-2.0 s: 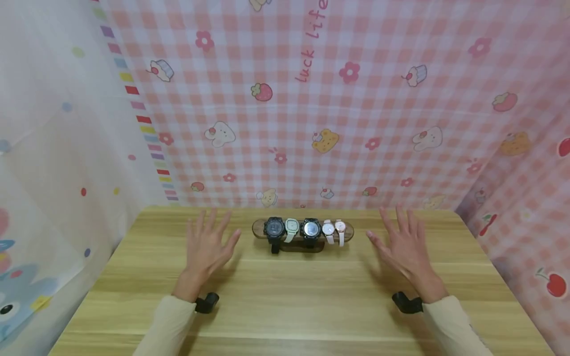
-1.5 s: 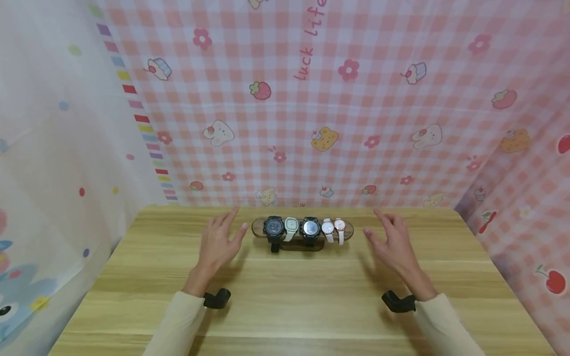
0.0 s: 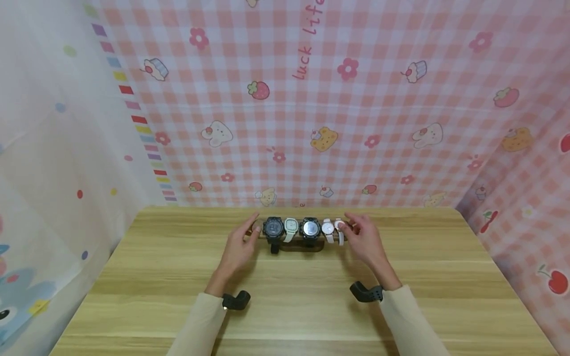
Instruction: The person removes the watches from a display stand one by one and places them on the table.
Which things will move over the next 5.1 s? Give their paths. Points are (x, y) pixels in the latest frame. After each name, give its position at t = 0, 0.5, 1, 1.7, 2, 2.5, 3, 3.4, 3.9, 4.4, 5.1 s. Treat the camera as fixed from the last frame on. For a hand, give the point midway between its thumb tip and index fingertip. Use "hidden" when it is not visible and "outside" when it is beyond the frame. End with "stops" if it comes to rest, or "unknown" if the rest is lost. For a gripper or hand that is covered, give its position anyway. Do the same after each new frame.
rose-gold watch with white strap: (339, 227) (339, 227) (342, 228) (349, 228) (350, 228) (353, 228) (363, 232) (366, 242) (365, 258) (360, 269) (357, 273)
right hand: (338, 217) (336, 219) (337, 220) (344, 220) (345, 220) (348, 221) (356, 223) (359, 235) (358, 251) (353, 261) (348, 264)

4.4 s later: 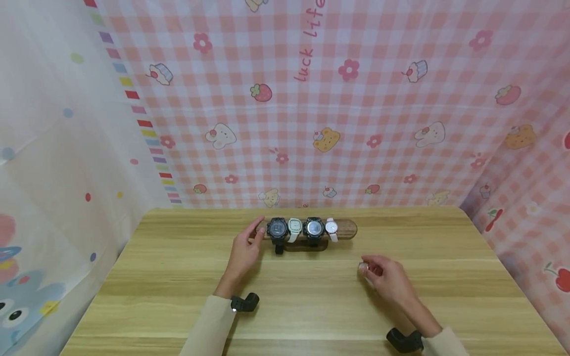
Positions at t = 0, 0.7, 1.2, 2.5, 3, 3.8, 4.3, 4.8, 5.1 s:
rose-gold watch with white strap: (364, 268) (361, 273) (372, 278) stops
white-faced watch with pale pink strap: (331, 228) (331, 228) (331, 228) (331, 228) (331, 228) (332, 228) (333, 227) (341, 227) (347, 226)
right hand: (357, 260) (352, 264) (351, 249) (328, 217) (327, 220) (326, 222) (328, 221) (334, 220) (341, 220)

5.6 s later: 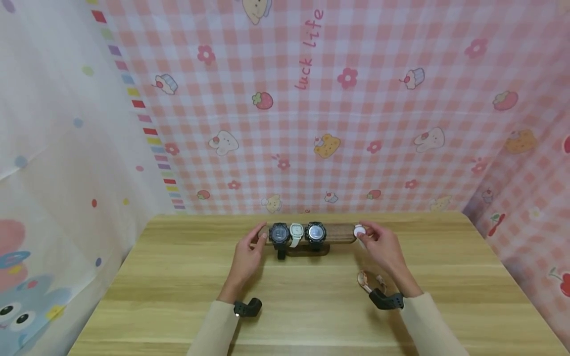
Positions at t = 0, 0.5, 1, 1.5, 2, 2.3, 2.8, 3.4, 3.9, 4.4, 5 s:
white-faced watch with pale pink strap: (360, 232) (366, 234) (354, 241) (345, 251) (340, 262) (336, 268) (333, 274) (331, 278) (331, 280) (340, 282) (340, 282)
right hand: (354, 226) (358, 229) (347, 236) (338, 246) (332, 257) (330, 262) (327, 267) (324, 272) (324, 273) (325, 268) (326, 240)

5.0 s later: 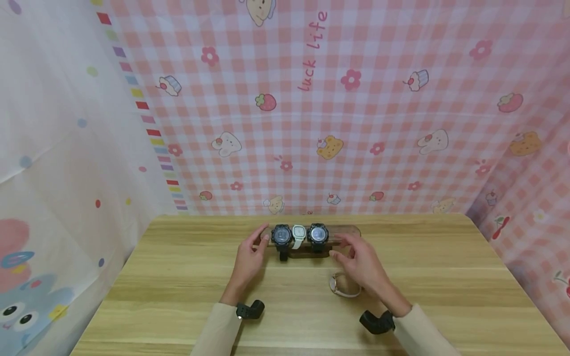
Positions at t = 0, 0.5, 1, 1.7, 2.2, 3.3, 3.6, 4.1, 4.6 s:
black sports watch with shiny face: (318, 235) (318, 235) (318, 234) (319, 235) (320, 235) (337, 234) (343, 234) (352, 234) (358, 234)
right hand: (329, 242) (319, 232) (314, 229) (315, 229) (317, 229) (333, 229) (340, 228) (347, 227) (353, 228)

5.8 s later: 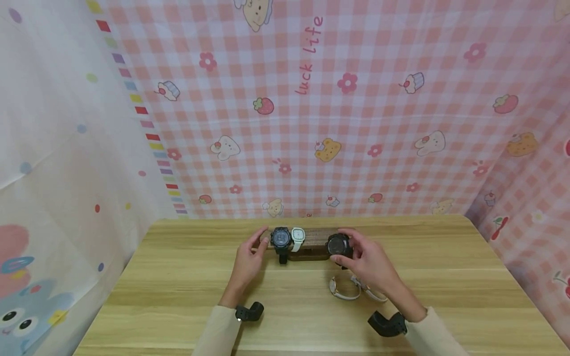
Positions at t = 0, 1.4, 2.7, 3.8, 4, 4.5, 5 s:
black sports watch with shiny face: (339, 247) (309, 278) (310, 283) stops
right hand: (331, 242) (301, 269) (300, 275) (336, 234) (340, 232) (346, 227) (342, 227)

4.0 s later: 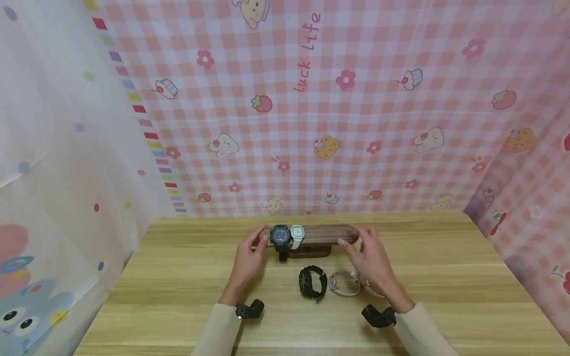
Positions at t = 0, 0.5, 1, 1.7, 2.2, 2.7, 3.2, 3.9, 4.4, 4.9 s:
black digital watch with dark blue face: (281, 236) (281, 236) (281, 236) (281, 236) (281, 236) (281, 236) (279, 235) (272, 237) (266, 237) (257, 239)
left hand: (267, 227) (268, 227) (268, 228) (265, 226) (279, 226) (284, 230) (283, 232) (277, 233) (271, 232) (263, 233)

